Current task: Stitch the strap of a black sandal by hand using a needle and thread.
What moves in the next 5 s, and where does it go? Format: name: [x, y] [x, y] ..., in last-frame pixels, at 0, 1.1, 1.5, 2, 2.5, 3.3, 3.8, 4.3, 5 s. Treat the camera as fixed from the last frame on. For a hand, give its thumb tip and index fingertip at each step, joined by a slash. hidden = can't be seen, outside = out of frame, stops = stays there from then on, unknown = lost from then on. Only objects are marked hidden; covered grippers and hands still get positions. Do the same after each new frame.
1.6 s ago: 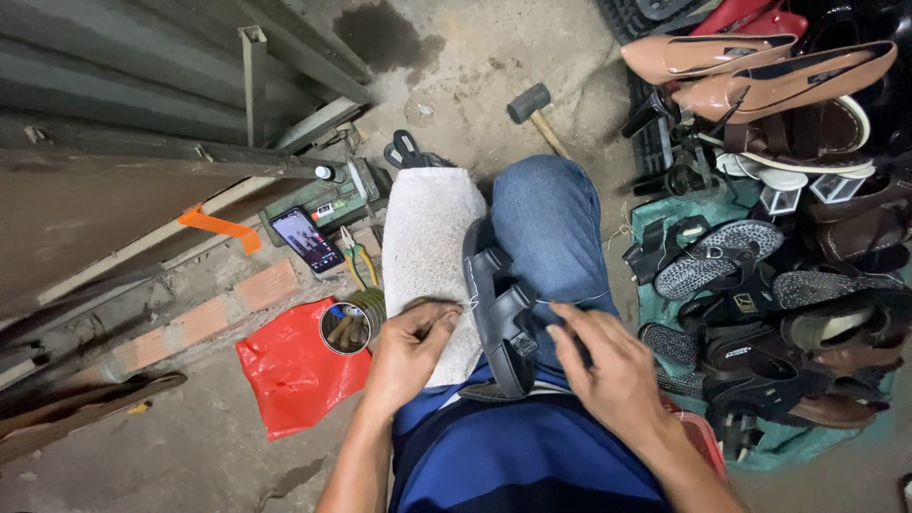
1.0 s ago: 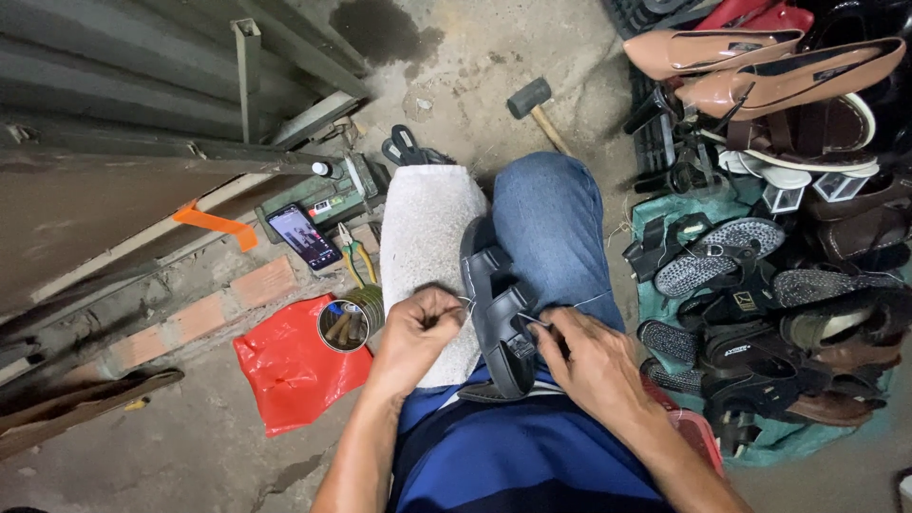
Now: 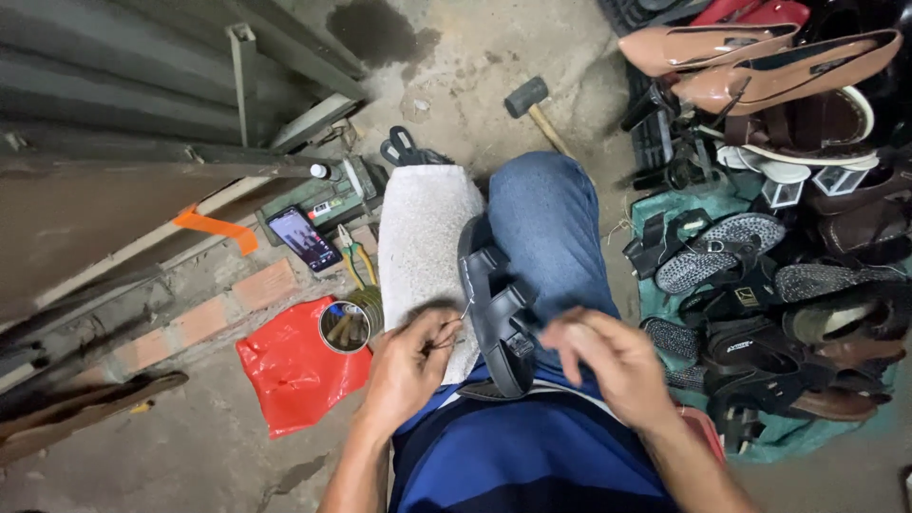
black sandal: [494, 305] [490, 305] [494, 301] [493, 302] [491, 300] [485, 304] [485, 304] [486, 286] [482, 266]
white thread: [469, 305] [455, 320] [474, 313] [474, 313] [474, 313] [517, 315] [516, 324] hidden hidden
stitching awl needle: [439, 339] [420, 331] [461, 325] [462, 325] [465, 320] [455, 319] [453, 322] hidden hidden
left hand: [456, 337]/[459, 320] [431, 340]/[434, 310] [442, 360]/[463, 326] [435, 363]/[458, 329] [444, 359]/[463, 321] [448, 333]/[459, 320] [448, 332]/[448, 328] [461, 323]/[454, 327] [453, 305]/[448, 314]
right hand: [571, 339]/[547, 337] [502, 347]/[510, 332] [501, 334]/[508, 343] [500, 333]/[509, 339] [494, 332]/[502, 344] [547, 327]/[538, 328] [544, 338]/[540, 329] [515, 309]/[502, 301] [492, 302]/[483, 261]

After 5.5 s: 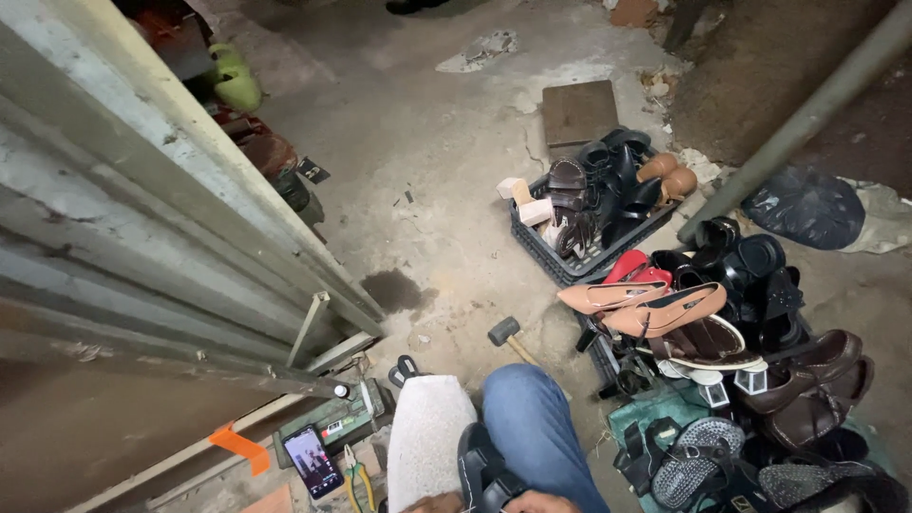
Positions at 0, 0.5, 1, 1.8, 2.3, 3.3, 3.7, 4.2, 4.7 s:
white thread: hidden hidden [468, 495] [453, 510] [484, 510] [543, 509] outside outside outside

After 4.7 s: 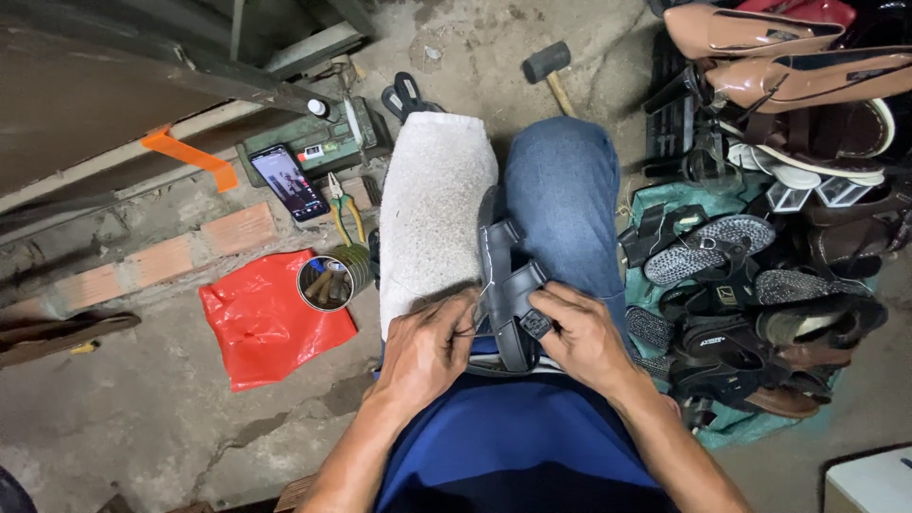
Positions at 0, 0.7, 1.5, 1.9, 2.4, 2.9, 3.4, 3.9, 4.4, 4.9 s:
black sandal: [507, 279] [506, 278] [507, 254] [507, 251] [508, 250] [509, 249] [504, 248] [494, 247] [494, 247] [495, 239]
white thread: [483, 291] [479, 294] [489, 269] [489, 269] [489, 269] [489, 269] [514, 283] [525, 272] [521, 281] [474, 244]
stitching awl needle: [465, 333] [448, 323] [471, 283] [473, 282] [473, 284] [489, 274] [459, 274] [444, 271] [447, 251] [463, 253]
left hand: [470, 312]/[478, 300] [462, 320]/[473, 298] [444, 325]/[465, 288] [444, 326]/[468, 289] [445, 330]/[469, 284] [466, 320]/[488, 298] [440, 297]/[451, 286] [424, 287]/[431, 291] [422, 267]/[439, 260] [448, 262]/[459, 266]
right hand: [534, 316]/[522, 306] [518, 325]/[524, 310] [506, 297]/[528, 301] [505, 295]/[528, 304] [502, 297]/[519, 302] [504, 297]/[513, 287] [533, 302]/[531, 304] [544, 282]/[545, 273] [565, 307]/[554, 301] [511, 266]/[503, 262]

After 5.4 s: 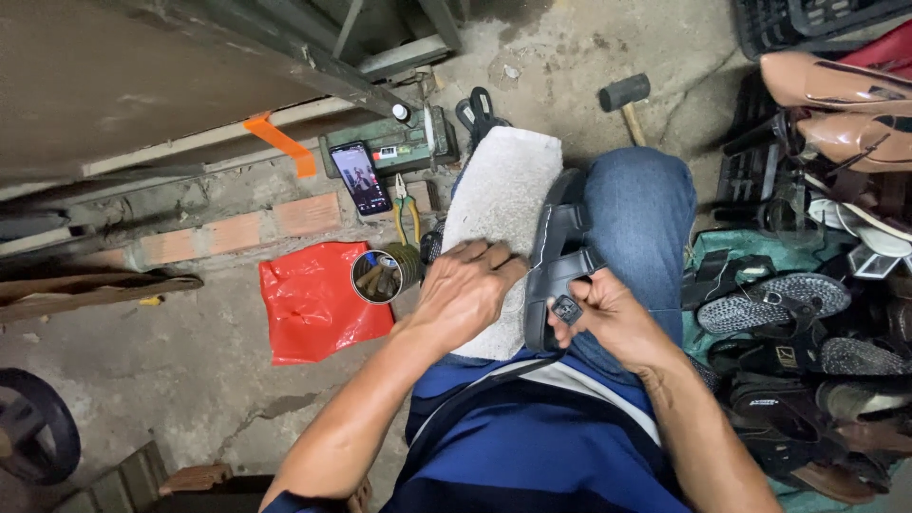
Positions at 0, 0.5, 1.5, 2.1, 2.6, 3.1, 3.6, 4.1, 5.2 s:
black sandal: [557, 259] [563, 269] [571, 268] [573, 266] [584, 268] [581, 270] [577, 267] [577, 267] [568, 270]
white thread: [539, 262] [503, 270] [541, 286] [532, 295] [549, 278] [535, 267] [623, 294] [544, 276] [551, 288]
stitching awl needle: [488, 264] [451, 263] [529, 285] [496, 324] [523, 298] [430, 288] [484, 288] [500, 310] [519, 315]
left hand: [514, 271]/[518, 279] [501, 296]/[442, 288] [529, 292]/[533, 284] [514, 318]/[488, 345] [542, 300]/[546, 287] [452, 285]/[459, 288] [514, 284]/[517, 238] [534, 297]/[546, 287] [539, 305]/[550, 296]
right hand: [566, 304]/[557, 268] [578, 301]/[576, 285] [541, 347]/[582, 272] [540, 341]/[578, 265] [552, 338]/[594, 261] [621, 303]/[644, 267] [685, 327]/[710, 300] [649, 305]/[643, 329] [543, 373]/[584, 332]

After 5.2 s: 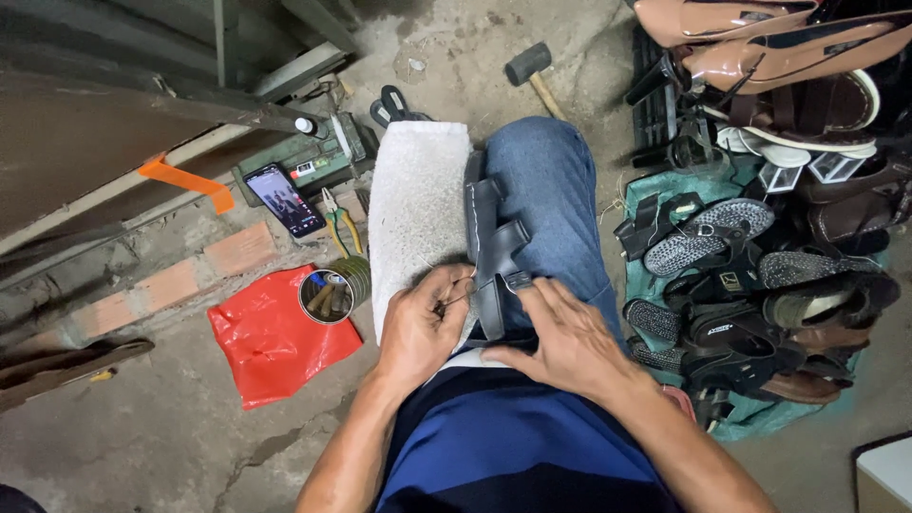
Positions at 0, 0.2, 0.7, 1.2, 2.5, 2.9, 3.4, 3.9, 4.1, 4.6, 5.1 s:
black sandal: [492, 247] [493, 246] [489, 243] [482, 242] [481, 219] [481, 218] [486, 217] [466, 225] [466, 225] [466, 225] [470, 233]
white thread: [475, 268] [474, 267] [470, 260] [459, 241] [459, 241] [459, 241] [459, 241] [497, 245] [525, 246] [484, 270] [440, 244]
stitching awl needle: [447, 302] [447, 301] [446, 304] [406, 292] [441, 265] [452, 255] [467, 244] [430, 252] [420, 253] [428, 249] hidden
left hand: [465, 288]/[474, 276] [464, 283]/[473, 271] [458, 286]/[466, 275] [423, 291]/[430, 267] [420, 304]/[444, 273] [426, 289]/[454, 269] [446, 276]/[475, 246] [409, 273]/[418, 263] [392, 273]/[407, 264] [412, 274]/[415, 271] [426, 260]/[425, 270]
right hand: [487, 353]/[518, 304] [480, 349]/[521, 300] [477, 342]/[511, 320] [486, 280]/[493, 274] [487, 270]/[496, 258] [480, 272]/[491, 262] [484, 264]/[493, 259] [560, 251]/[554, 265] [592, 244]/[598, 236] [545, 303]/[536, 303] [490, 264]/[480, 251]

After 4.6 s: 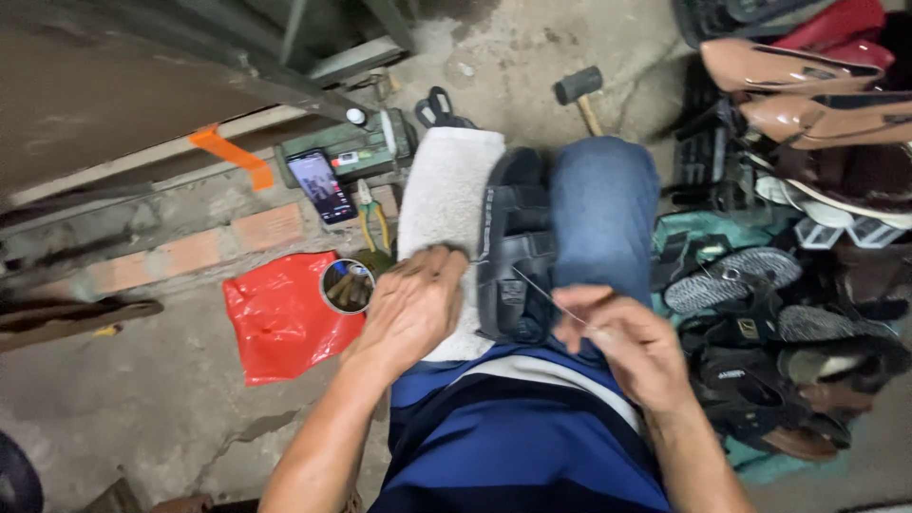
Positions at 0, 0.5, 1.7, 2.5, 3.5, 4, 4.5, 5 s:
black sandal: [514, 245] [517, 251] [521, 256] [533, 265] [528, 243] [529, 238] [529, 242] [528, 249]
white thread: [544, 295] [491, 258] [491, 266] [508, 276] stops
stitching awl needle: [476, 261] hidden [480, 273] [418, 304] hidden hidden hidden hidden
left hand: [457, 284]/[460, 281] [473, 271]/[468, 281] [495, 282]/[462, 281] [454, 294]/[451, 309] [324, 193]/[289, 157] [301, 175]/[291, 149] [302, 195]/[297, 182] [404, 392]/[409, 405]
right hand: [591, 333]/[582, 331] [531, 284]/[524, 269] [537, 297]/[531, 278] [598, 347]/[600, 318] [507, 338]/[542, 299] [504, 334]/[540, 298] [507, 336]/[544, 300] [517, 338]/[543, 306]

